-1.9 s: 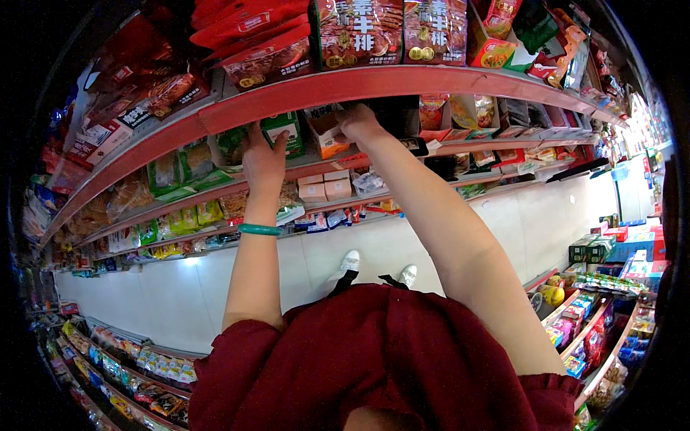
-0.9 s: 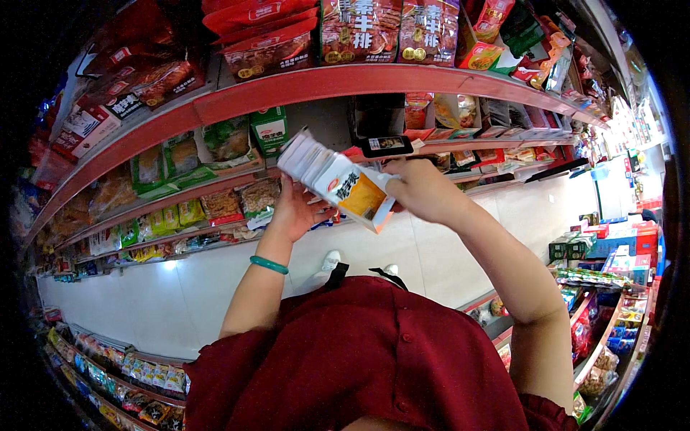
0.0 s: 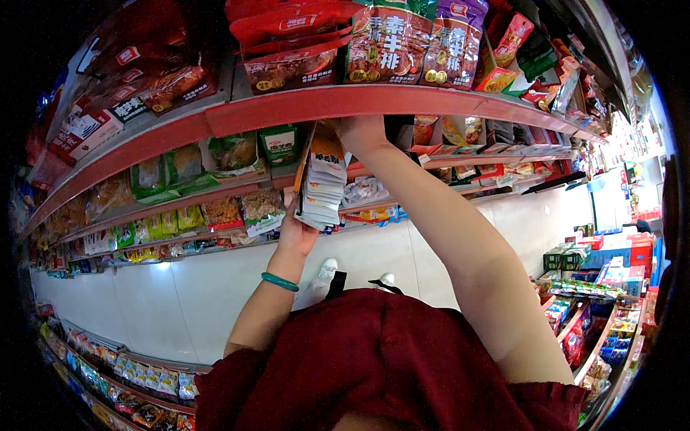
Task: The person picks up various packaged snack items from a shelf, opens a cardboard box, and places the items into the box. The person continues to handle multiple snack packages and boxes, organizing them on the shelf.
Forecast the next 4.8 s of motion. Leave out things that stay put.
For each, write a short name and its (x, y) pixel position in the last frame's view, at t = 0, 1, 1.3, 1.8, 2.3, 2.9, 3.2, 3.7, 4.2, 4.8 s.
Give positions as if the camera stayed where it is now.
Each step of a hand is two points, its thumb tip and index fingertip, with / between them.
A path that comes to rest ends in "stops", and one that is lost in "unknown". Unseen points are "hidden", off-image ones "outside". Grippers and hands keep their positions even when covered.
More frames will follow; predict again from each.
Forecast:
orange and white snack box: (322, 178) (316, 145) (313, 143) (307, 138) (304, 139) (303, 137) (304, 133) (308, 140) (311, 142) (315, 141)
left hand: (293, 197)/(307, 188) (300, 157)/(307, 151) (273, 171)/(259, 165) (272, 162)/(250, 154) (270, 154)/(252, 139) (270, 159)/(257, 148) (265, 152)/(252, 141) (297, 174)/(294, 164) (314, 160)/(307, 144) (312, 159)/(308, 157)
right hand: (332, 109)/(333, 95) (330, 87)/(337, 79) (337, 130)/(333, 130) (328, 145)/(328, 139) (323, 155)/(328, 135) (326, 142)/(322, 135) (327, 139)/(323, 132) (318, 144)/(323, 123) (312, 127)/(322, 110) (298, 99)/(303, 83)

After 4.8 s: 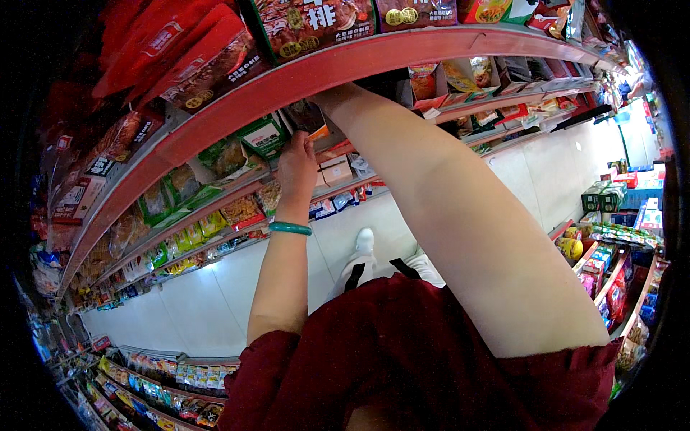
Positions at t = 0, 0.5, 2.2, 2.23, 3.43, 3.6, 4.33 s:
small white and green snack packet: hidden hidden (306, 114) (306, 114) (302, 110) (308, 107) (345, 116)

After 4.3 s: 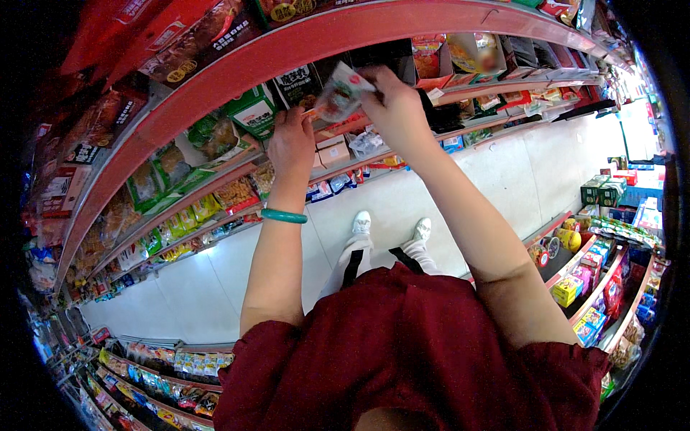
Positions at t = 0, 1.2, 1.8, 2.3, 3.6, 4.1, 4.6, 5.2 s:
small white and green snack packet: (342, 93) (387, 201) (433, 226) (441, 230) (435, 223) (426, 199) (400, 138) (392, 116)
black cardboard box: (386, 59) (386, 59) (381, 70) (367, 82) stops
left hand: (306, 118)/(300, 110) (361, 161)/(362, 167) (347, 80)/(340, 86) (330, 85)/(320, 83) (306, 109)/(307, 105) (316, 107)/(315, 106) stops
right hand: (359, 94)/(362, 80) (400, 198)/(393, 190) (447, 226)/(438, 221) (453, 229)/(445, 224) (445, 218)/(437, 214) (432, 191)/(426, 190) (398, 125)/(399, 119) (393, 99)/(389, 94)

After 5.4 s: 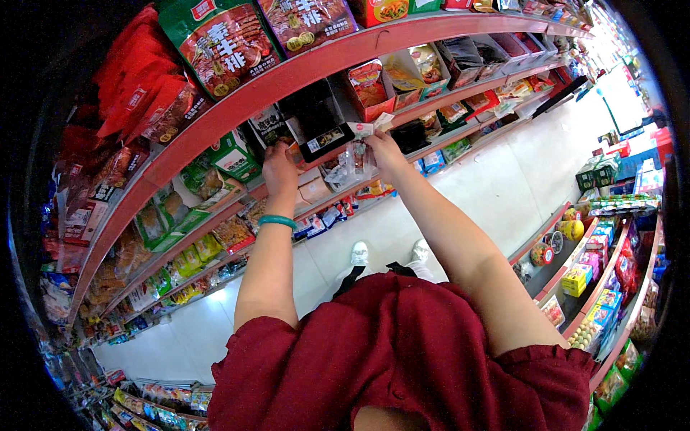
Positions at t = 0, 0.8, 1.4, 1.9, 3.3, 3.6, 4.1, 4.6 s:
small white and green snack packet: (361, 148) (353, 112) (380, 161) (406, 203) (381, 217) (407, 218) (455, 206) (479, 208)
green and white snack box: (233, 158) (233, 158) (233, 158) (237, 152) (246, 149) stops
left hand: (287, 152)/(286, 148) (304, 152)/(301, 138) (278, 167)/(261, 161) (245, 142)/(204, 140) (381, 213)/(379, 206) (403, 205)/(402, 202) (448, 192)/(447, 192) (388, 141)/(383, 142)
right hand: (364, 138)/(359, 132) (364, 107)/(360, 91) (389, 134)/(385, 138) (411, 180)/(408, 183) (388, 195)/(386, 198) (412, 199)/(408, 202) (457, 208)/(452, 208) (484, 211)/(477, 210)

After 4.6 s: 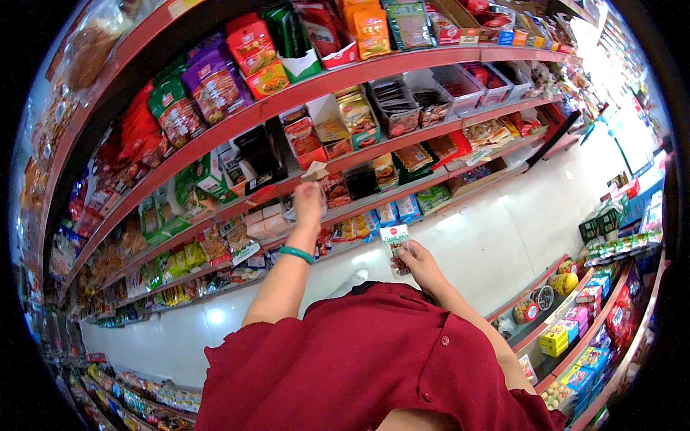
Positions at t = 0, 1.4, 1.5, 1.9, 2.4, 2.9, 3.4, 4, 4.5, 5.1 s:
small white and green snack packet: (397, 248) (405, 237) (405, 237) (406, 239) (400, 239) (400, 240) (390, 218) (411, 231) (464, 254) (519, 206)
red snack display box: (305, 142) (317, 140) (317, 139) (324, 138) (322, 137) stops
left hand: (318, 184)/(317, 184) (311, 152)/(309, 156) (310, 151)/(309, 154) (317, 150)/(315, 152) (319, 147)/(317, 153) (318, 143)/(313, 150) (379, 211)/(384, 207) (410, 213)/(415, 212) (465, 232)/(466, 233) (520, 189)/(519, 194)
right hand: (400, 250)/(396, 250) (406, 239)/(402, 238) (405, 239)/(401, 239) (406, 240)/(402, 242) (401, 242)/(398, 242) (401, 243)/(397, 242) (392, 225)/(388, 222) (410, 246)/(408, 245) (460, 267)/(456, 266) (517, 213)/(513, 214)

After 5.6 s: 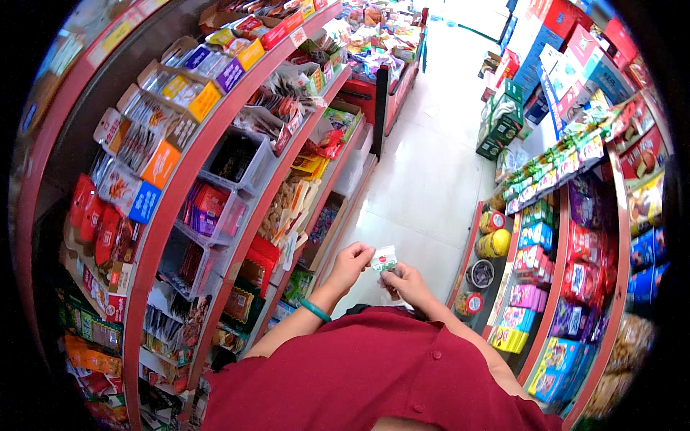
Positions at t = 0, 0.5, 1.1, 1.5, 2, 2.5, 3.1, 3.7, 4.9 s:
small white and green snack packet: (386, 269) (413, 206) (386, 133) (374, 123) (383, 107) (388, 105) (388, 103) (349, 98) hidden
clear tray of snack packets: (289, 88) (289, 88) (289, 88) (289, 88) (301, 84) (296, 88) (305, 85) stops
left hand: (373, 249)/(373, 256) (343, 177)/(347, 182) (313, 120)/(316, 124) (308, 112)/(315, 116) (306, 110)/(311, 118) (303, 117)/(309, 122) (313, 122)/(317, 125) (315, 118)/(317, 120) (322, 115)/(315, 119)
right hand: (385, 274)/(382, 272) (411, 202)/(409, 206) (383, 132)/(381, 135) (372, 122)/(368, 125) (380, 106)/(376, 108) (386, 104)/(382, 106) (385, 102)/(382, 105) (343, 92)/(339, 96) (280, 105)/(269, 96)

